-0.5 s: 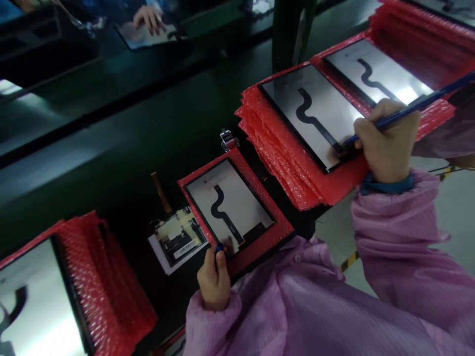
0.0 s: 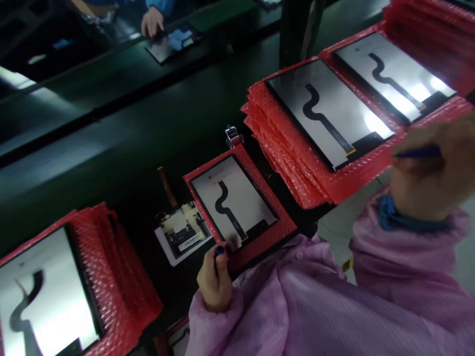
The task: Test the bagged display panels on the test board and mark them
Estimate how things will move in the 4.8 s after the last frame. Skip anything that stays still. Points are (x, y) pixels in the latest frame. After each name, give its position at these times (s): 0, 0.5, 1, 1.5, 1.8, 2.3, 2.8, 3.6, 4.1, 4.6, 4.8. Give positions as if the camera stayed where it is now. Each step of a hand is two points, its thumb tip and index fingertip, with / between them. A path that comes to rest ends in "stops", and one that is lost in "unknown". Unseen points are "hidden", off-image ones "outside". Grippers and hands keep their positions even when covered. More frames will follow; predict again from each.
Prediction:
blue marker pen: (423, 153) (294, 215) (282, 221) (266, 183) (259, 165) stops
small blue pen cap: (219, 251) (248, 252) hidden hidden hidden hidden hidden hidden hidden hidden hidden
orange ribbon test cable: (166, 186) (166, 186) (166, 186) (166, 186) (160, 191) (134, 194) (160, 203) (201, 200) (198, 200) (201, 202) (203, 201)
left hand: (220, 254)/(223, 246) (246, 257)/(257, 247) (238, 260)/(257, 255) (179, 194)/(164, 187) (171, 192)/(140, 182) (136, 198)/(152, 195) (160, 204)/(174, 200) (198, 199)/(200, 200) (196, 199)/(192, 204) (200, 202)/(197, 216) (200, 202)/(201, 214)
right hand: (437, 126)/(430, 148) (251, 218)/(262, 236) (230, 241)/(230, 253) (239, 171)/(242, 153) (219, 213)/(211, 184) (221, 213)/(205, 193) (211, 187)/(204, 202) (196, 212)/(214, 213) (202, 213)/(215, 214) (202, 209)/(210, 211) (201, 207)/(210, 209)

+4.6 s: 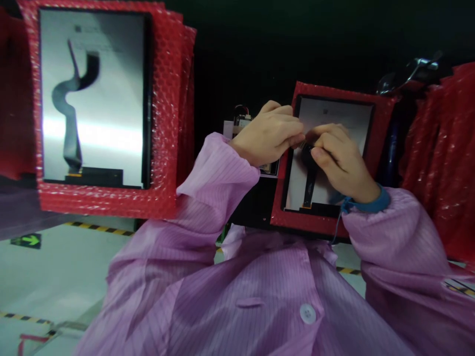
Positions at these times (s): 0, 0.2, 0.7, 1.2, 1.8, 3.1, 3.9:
display panel with black flex cable: (327, 155) (327, 155) (327, 155) (327, 155) (327, 155) (337, 163) (264, 158)
orange ribbon test cable: (303, 136) (303, 137) hidden hidden (287, 112) (287, 112) hidden
left hand: (303, 136)/(291, 148) (304, 136)/(292, 150) (306, 135)/(294, 148) (312, 139)/(297, 148) (269, 123)/(279, 130) (289, 197)/(299, 188) (238, 145)/(241, 101)
right hand: (313, 148)/(303, 156) (314, 145)/(302, 153) (311, 146)/(309, 156) (311, 148)/(311, 157) (362, 178)/(356, 162) (384, 206)/(384, 195) (289, 220)/(297, 174)

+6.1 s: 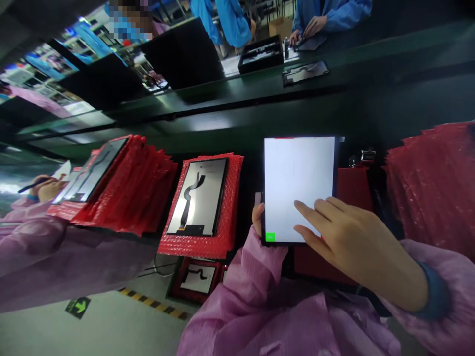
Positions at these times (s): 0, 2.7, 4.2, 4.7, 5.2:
display panel with black flex cable: (300, 191) hidden (305, 183) (309, 185) (321, 203)
right hand: (299, 220)/(297, 202) (341, 146)/(346, 152) unknown

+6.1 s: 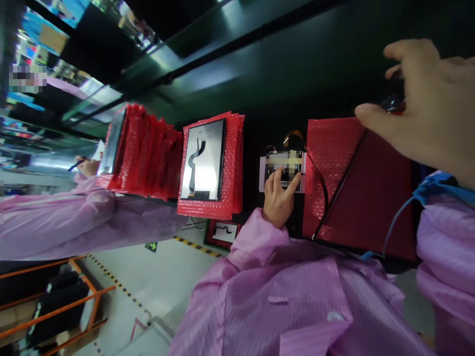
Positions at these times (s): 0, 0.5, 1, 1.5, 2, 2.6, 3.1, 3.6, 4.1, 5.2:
display panel with black flex cable: (345, 178) (366, 181) (363, 180) (354, 179) (354, 179) (354, 179) (354, 179) (354, 179) (354, 179) (350, 183)
orange ribbon test cable: (295, 135) (295, 135) (295, 135) (295, 135) (309, 154) (307, 156) (307, 157) hidden hidden (294, 127)
left hand: (286, 188)/(299, 175) (307, 201)/(309, 180) (306, 197)/(304, 171) (304, 185)/(309, 169) (313, 157)/(308, 154) (306, 153)/(311, 153) (307, 151)/(307, 158) (309, 150)/(307, 160) (310, 149)/(307, 159) (333, 219)/(334, 190)
right hand: (360, 110)/(387, 51) (384, 124)/(431, 61) (401, 134)/(420, 97) (328, 163)/(335, 151) (318, 168)/(314, 150) (316, 170)/(310, 160) (312, 165)/(310, 165) (310, 162)/(311, 167) (309, 160)/(311, 167) (362, 119)/(351, 123)

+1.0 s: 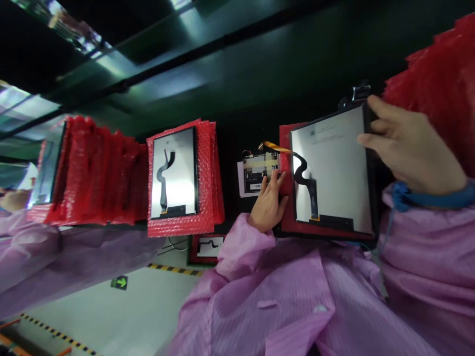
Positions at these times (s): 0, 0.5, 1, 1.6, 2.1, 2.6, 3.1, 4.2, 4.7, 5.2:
display panel with black flex cable: (332, 173) (325, 173) (325, 173) (325, 173) (325, 173) (325, 173) (325, 173) (322, 177) (342, 167) (166, 170)
red bubble-wrap bag: (327, 182) (327, 182) (327, 182) (327, 182) (327, 182) (327, 182) (327, 182) (328, 182) (345, 171) (164, 179)
orange ribbon test cable: (275, 147) (275, 147) (283, 155) (282, 157) (283, 158) hidden hidden (265, 130) stops
left hand: (286, 196)/(280, 171) (282, 185)/(285, 168) (287, 157)/(282, 154) (280, 154)/(285, 154) (281, 152)/(282, 159) (282, 151)/(282, 160) (284, 150)/(282, 159) (313, 212)/(309, 185) (320, 204)/(307, 185) (154, 198)/(154, 193)
right hand: (354, 130)/(363, 99) (301, 161)/(305, 149) (293, 167)/(287, 151) (291, 168)/(284, 160) (287, 164)/(285, 165) (285, 162)/(287, 167) (284, 160)/(287, 166) (323, 120)/(315, 123) (378, 85)/(365, 84) (323, 117)/(321, 109)

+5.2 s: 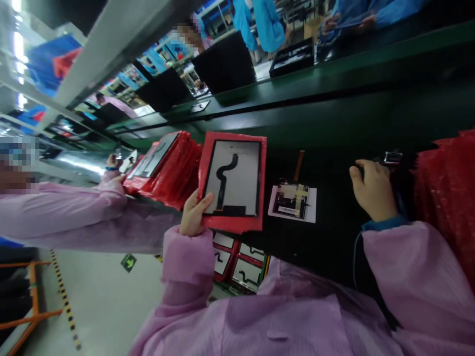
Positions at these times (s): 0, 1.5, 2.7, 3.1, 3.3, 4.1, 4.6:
display panel with black flex cable: (233, 178) (227, 186) stops
display panel with black flex cable: outside outside (350, 216) (352, 212) (355, 210) (349, 207) (349, 207)
red bubble-wrap bag: outside outside (345, 222) (346, 218) (350, 218) (346, 212) (346, 212)
orange ribbon test cable: (299, 166) (299, 166) (299, 166) (299, 166) (299, 166) (293, 155) (301, 164)
left hand: (217, 194)/(214, 191) (358, 289)/(374, 294) (337, 233)/(331, 218) (324, 229)/(322, 210) (310, 206)/(312, 199) (302, 164)/(298, 161) (304, 165)/(304, 163)
right hand: (353, 169)/(353, 163) outside (380, 272)/(371, 267) (367, 270)/(367, 265) (364, 237)/(361, 232) (332, 217)/(337, 184) (332, 215)/(336, 184)

